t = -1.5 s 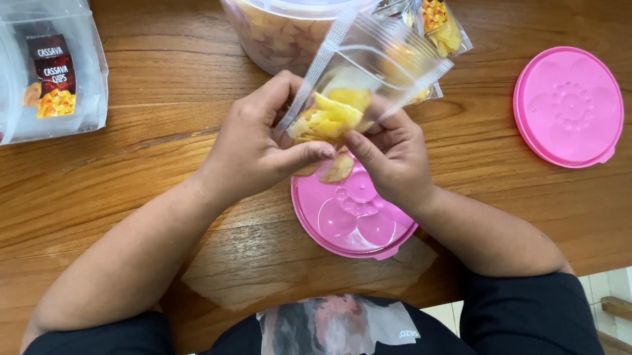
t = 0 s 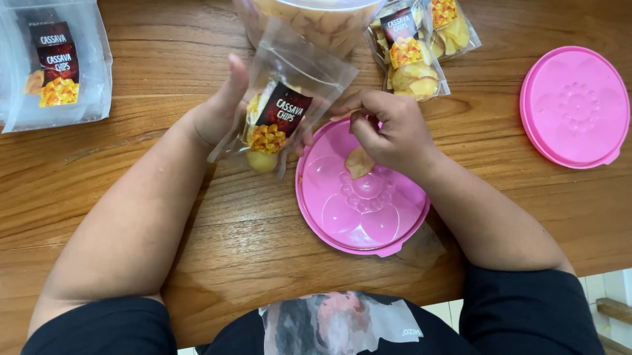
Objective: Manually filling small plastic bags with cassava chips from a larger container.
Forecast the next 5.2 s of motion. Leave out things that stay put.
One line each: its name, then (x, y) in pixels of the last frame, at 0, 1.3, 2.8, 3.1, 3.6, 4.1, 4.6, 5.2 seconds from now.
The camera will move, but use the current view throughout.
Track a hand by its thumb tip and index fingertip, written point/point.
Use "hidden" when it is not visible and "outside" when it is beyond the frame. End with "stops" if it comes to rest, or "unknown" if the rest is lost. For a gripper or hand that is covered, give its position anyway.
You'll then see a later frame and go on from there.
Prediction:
clear cassava chips bag: (281, 106) (285, 106) (300, 159) (314, 189) (327, 192) (316, 207) (315, 202) (306, 225)
cassava chip: (359, 163) (361, 168) (341, 146) (365, 163) (379, 162) hidden hidden hidden
left hand: (230, 58)/(327, 107) (245, 61)/(323, 112) (304, 115)/(317, 171) (333, 149)/(357, 183) (339, 152)/(385, 170) (344, 160)/(353, 223) (339, 172)/(372, 177) (352, 185)/(382, 196)
right hand: (358, 118)/(337, 115) (374, 175)/(369, 143) (357, 149)/(347, 137) (376, 180)/(363, 173) (406, 155)/(400, 155) (396, 200)/(362, 217) (436, 202)/(365, 209) (390, 234)/(323, 229)

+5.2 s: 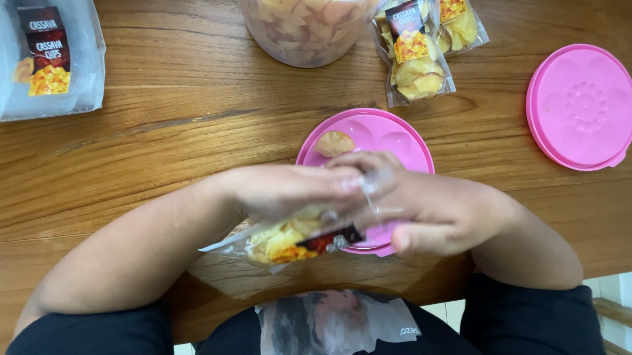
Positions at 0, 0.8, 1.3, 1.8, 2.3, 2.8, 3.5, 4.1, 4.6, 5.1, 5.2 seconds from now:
clear cassava chips bag: (306, 229) (277, 97) (296, 94) (293, 93) (292, 94) (296, 101) (287, 92) (306, 107) (279, 104) (270, 86) (274, 85)
cassava chip: (335, 144) (336, 145) (358, 108) (355, 110) (338, 99) (340, 111) (312, 105) hidden hidden hidden hidden
left hand: (355, 188)/(385, 199) (305, 125)/(311, 51) (336, 148)/(316, 47) (341, 143)/(314, 51) (347, 147)/(329, 57) (342, 135)/(339, 65) (331, 110)/(317, 42) (346, 149)/(331, 63) (224, 85)/(310, 55) (206, 54)/(311, 55) (211, 55)/(314, 59)
right hand: (395, 243)/(324, 233) (329, 154)/(343, 130) (355, 111)/(362, 91) (366, 117)/(388, 112) (356, 105)/(360, 105) (361, 115)/(362, 119) (336, 136)/(327, 115) (337, 171)/(323, 117) (346, 139)/(357, 138) (320, 146)/(328, 125) (324, 138)/(331, 129)

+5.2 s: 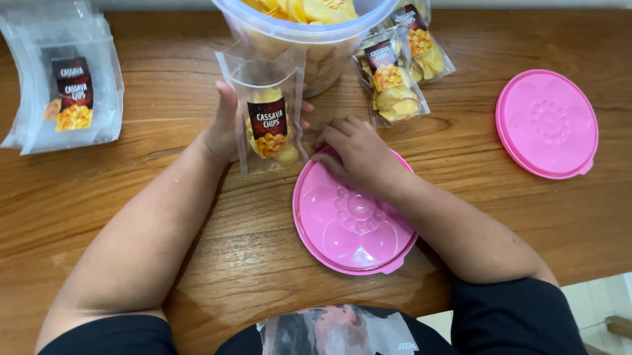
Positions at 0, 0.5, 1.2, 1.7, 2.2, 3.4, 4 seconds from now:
clear cassava chips bag: (267, 110) (274, 127) (248, 136) (274, 161) (271, 164) (263, 166) (249, 162)
round pink lid: (355, 208) (369, 225) (314, 180) (299, 167) stops
cassava chip: hidden hidden hidden hidden hidden outside (287, 67)
left hand: (213, 87)/(301, 88) (232, 83)/(310, 89) (220, 80)/(276, 80) (255, 121)/(304, 102) (250, 86)/(314, 106) (245, 87)/(323, 102) (193, 115)/(325, 92)
right hand: (314, 155)/(319, 147) (344, 160)/(348, 152) (351, 129)/(357, 123) (357, 92)/(367, 106) outside outside (302, 60)/(306, 45)

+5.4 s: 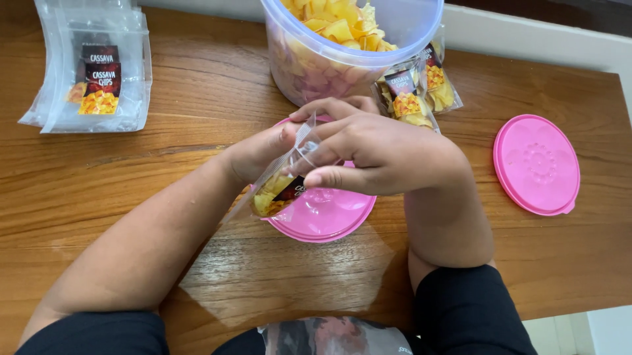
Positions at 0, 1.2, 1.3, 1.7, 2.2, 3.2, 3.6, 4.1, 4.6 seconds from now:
clear cassava chips bag: (281, 177) (300, 184) stops
large plastic tub of chips: (346, 41) (355, 42) (356, 43) (378, 50) (371, 46) (367, 52) (368, 52) (380, 61) (371, 51)
left hand: (290, 135)/(353, 135) (306, 125)/(367, 157) (307, 124)/(366, 157) (309, 126)/(366, 159) (309, 127)/(366, 160) (303, 121)/(369, 156) stops
right hand: (311, 187)/(292, 181) (370, 35)/(374, 20) (359, 43)/(371, 42) (354, 58)/(375, 33) (374, 76)/(361, 56) (350, 75)/(375, 72) (351, 80)/(382, 88) (353, 110)/(396, 112) (351, 84)/(383, 83)

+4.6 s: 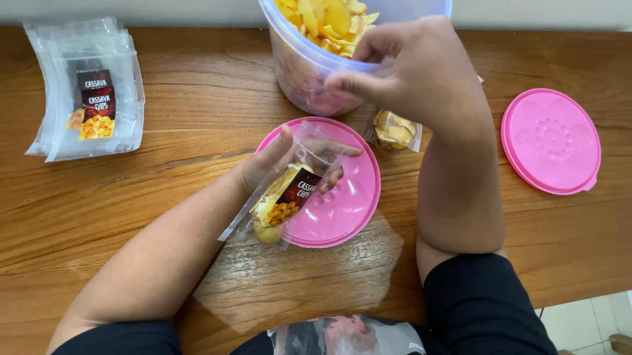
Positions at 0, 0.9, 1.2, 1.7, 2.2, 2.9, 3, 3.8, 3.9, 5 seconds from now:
clear cassava chips bag: (290, 185) (277, 183) (280, 180) (284, 182) (284, 182) (285, 183) (284, 183) (287, 187) (288, 186) (268, 193)
cassava chip: hidden hidden hidden hidden hidden (326, 28) (334, 21) (332, 134) (327, 138) (284, 167)
left hand: (283, 128)/(357, 154) (261, 128)/(317, 163) (265, 122)/(340, 127) (276, 123)/(353, 148) (276, 123)/(352, 148) (277, 123)/(351, 148) (277, 121)/(350, 147) (277, 130)/(359, 153) (279, 131)/(359, 155) (253, 136)/(308, 178)
right hand: (329, 82)/(363, 77) (319, 136)/(317, 153) (311, 119)/(309, 141) (314, 45)/(314, 39) (320, 66)/(330, 68) (333, 30)/(339, 17) (349, 20)/(349, 13) (347, 122)/(335, 131) (341, 136)/(332, 133) (308, 134)/(286, 150)

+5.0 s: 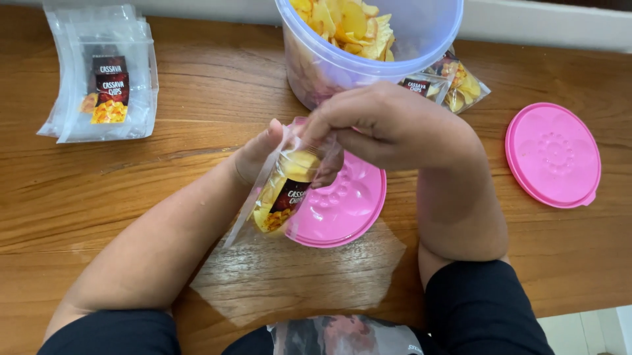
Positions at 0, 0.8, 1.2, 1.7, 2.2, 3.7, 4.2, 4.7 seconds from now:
clear cassava chips bag: (284, 185) (272, 191) (272, 186) (287, 182) (296, 195) (297, 196) (300, 194) (292, 178)
cassava chip: hidden hidden hidden hidden hidden hidden (379, 27) (344, 116)
left hand: (276, 127)/(322, 173) (289, 128)/(324, 157) (289, 116)/(349, 134) (295, 151)/(365, 135) (317, 158)/(372, 164) (318, 162)/(376, 172) (318, 162)/(376, 169) (286, 141)/(364, 131)
right hand: (327, 129)/(304, 144) (310, 184)/(301, 176) (293, 190)/(308, 174) (327, 143)/(321, 145) (339, 57)/(352, 63) (354, 65)/(361, 51) (372, 30)/(380, 21) (344, 124)/(352, 106)

